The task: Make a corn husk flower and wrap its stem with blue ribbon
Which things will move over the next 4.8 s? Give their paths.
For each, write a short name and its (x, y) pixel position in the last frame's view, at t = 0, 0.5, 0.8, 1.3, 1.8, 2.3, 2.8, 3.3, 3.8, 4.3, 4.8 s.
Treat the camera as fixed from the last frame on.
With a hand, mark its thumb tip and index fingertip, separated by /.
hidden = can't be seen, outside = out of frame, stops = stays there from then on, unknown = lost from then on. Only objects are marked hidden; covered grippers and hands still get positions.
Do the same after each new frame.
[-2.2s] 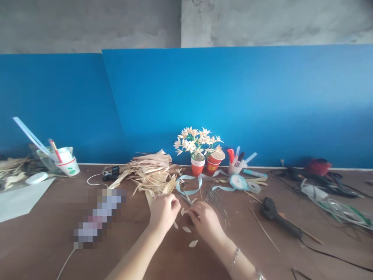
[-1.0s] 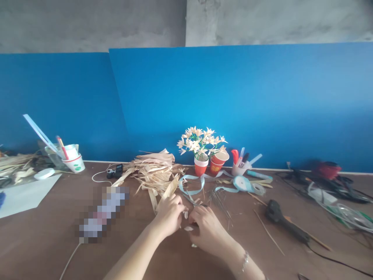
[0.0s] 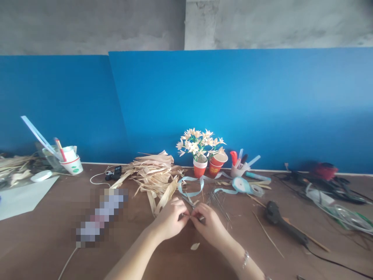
small corn husk petal: (191, 217) (193, 211) (193, 209) (193, 209) (184, 213) stops
small corn husk petal: (195, 247) (195, 247) (195, 247) (195, 247) (195, 247) (193, 245) (193, 246) (194, 220) (193, 213) (193, 210) (192, 208)
left hand: (187, 216)/(189, 220) (188, 212)/(189, 217) (189, 210)/(190, 215) (189, 210)/(190, 215) (181, 207)/(180, 213) (177, 208)/(183, 206) (179, 207)/(184, 207) (191, 222)/(194, 224) (189, 213)/(190, 218) (189, 213)/(190, 218) (186, 208)/(189, 213)
right hand: (196, 218)/(194, 221) (198, 213)/(196, 218) (201, 210)/(199, 214) (197, 211)/(196, 216) (203, 234)/(196, 237) (204, 243)/(193, 243) (202, 243)/(194, 243) (201, 222)/(196, 222) (199, 214)/(196, 219) (199, 213)/(198, 218) (198, 212)/(193, 207)

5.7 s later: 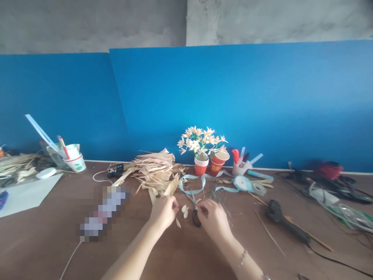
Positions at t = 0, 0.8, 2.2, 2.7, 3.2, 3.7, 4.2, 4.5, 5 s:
small corn husk petal: (178, 222) (179, 228) (178, 228) (177, 228) (180, 225) (190, 213) (191, 212) (194, 209) (193, 209)
left hand: (176, 209)/(177, 210) (181, 227)/(178, 223) (179, 226)/(177, 223) (177, 222)/(176, 221) (178, 223)/(179, 225) (186, 214)/(189, 216) (188, 212)/(190, 214) (188, 211)/(191, 215) (190, 210)/(192, 214)
right hand: (202, 209)/(197, 210) (201, 210)/(196, 211) (201, 210)/(195, 212) (201, 210)/(195, 212) (198, 215)/(191, 217) (196, 214)/(194, 220) (197, 213)/(194, 218) (200, 213)/(200, 217) (199, 211)/(197, 216)

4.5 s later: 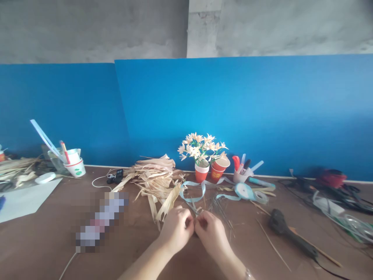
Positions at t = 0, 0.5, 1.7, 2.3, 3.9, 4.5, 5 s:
small corn husk petal: (195, 219) (194, 218) (185, 221) hidden hidden hidden hidden
long corn husk strip: hidden hidden hidden hidden (253, 157) (202, 192) (208, 202)
left hand: (188, 220)/(191, 225) (190, 220)/(192, 223) (184, 217)/(183, 221) (184, 214)/(186, 219) unknown
right hand: (200, 222)/(201, 227) (199, 220)/(198, 226) (201, 219)/(199, 225) (200, 221)/(198, 226) (250, 160)/(246, 163) (202, 194)/(204, 200) (211, 196)/(211, 203)

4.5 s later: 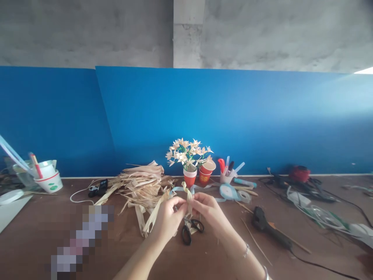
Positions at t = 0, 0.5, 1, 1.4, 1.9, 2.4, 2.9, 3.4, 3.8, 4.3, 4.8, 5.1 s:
long corn husk strip: (189, 198) (195, 207) (193, 197) (196, 201) stops
thin corn husk sliver: hidden (164, 206) (178, 229) (181, 234) (183, 222) (175, 212) (181, 214) (178, 221) (181, 224) (180, 221) stops
left hand: (188, 204)/(192, 207) (161, 200)/(163, 204) (177, 219)/(176, 224) (185, 224)/(189, 232) (183, 222)/(185, 221) (169, 207)/(174, 223) (175, 215)/(180, 214) (174, 229)/(175, 236) (176, 231)/(181, 234) (175, 224)/(178, 226) (181, 226)/(179, 226) (178, 221)/(181, 227)
right hand: (189, 200)/(191, 205) (197, 201)/(198, 208) (190, 205)/(187, 205) (181, 217)/(184, 233) (182, 216)/(187, 228) (184, 213)/(182, 220) (182, 217)/(179, 225) (181, 223)/(177, 232) (181, 224)/(182, 236) (183, 227)/(180, 230) (181, 221)/(181, 229) (182, 218)/(182, 228)

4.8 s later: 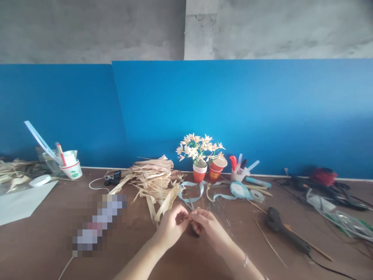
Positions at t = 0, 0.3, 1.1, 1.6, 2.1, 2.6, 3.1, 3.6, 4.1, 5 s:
thin corn husk sliver: (190, 215) (190, 213) (188, 208) (186, 208) (188, 212) (190, 206) (187, 212) (187, 218) (191, 223) (189, 215)
left hand: (191, 218)/(189, 219) (188, 214)/(191, 219) (182, 207)/(184, 214) (183, 208)/(185, 216) (186, 211)/(189, 219) (184, 207)/(186, 204) (183, 206)/(185, 209) (188, 224)/(185, 229) (191, 224)/(192, 226) (188, 215)/(190, 217)
right hand: (191, 214)/(191, 222) (192, 211)/(192, 220) (196, 209)/(196, 216) (198, 211)/(195, 204) (192, 214)/(189, 219) (194, 211)/(192, 217) (193, 215)/(190, 220) (193, 224)/(188, 225) (192, 222)/(192, 225) (190, 215)/(191, 220)

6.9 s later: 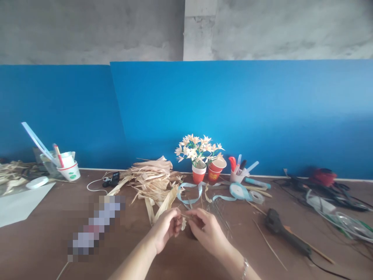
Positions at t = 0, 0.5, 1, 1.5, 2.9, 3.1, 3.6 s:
left hand: (181, 211)/(178, 218) (178, 212)/(181, 212) (190, 217)/(194, 219) (187, 212)/(184, 226) (184, 208)/(183, 222) (189, 216)/(191, 214) (189, 216)/(186, 225)
right hand: (193, 222)/(186, 218) (195, 217)/(191, 220) (196, 221)/(191, 224) (195, 221)/(188, 218) (194, 220)/(191, 224) stops

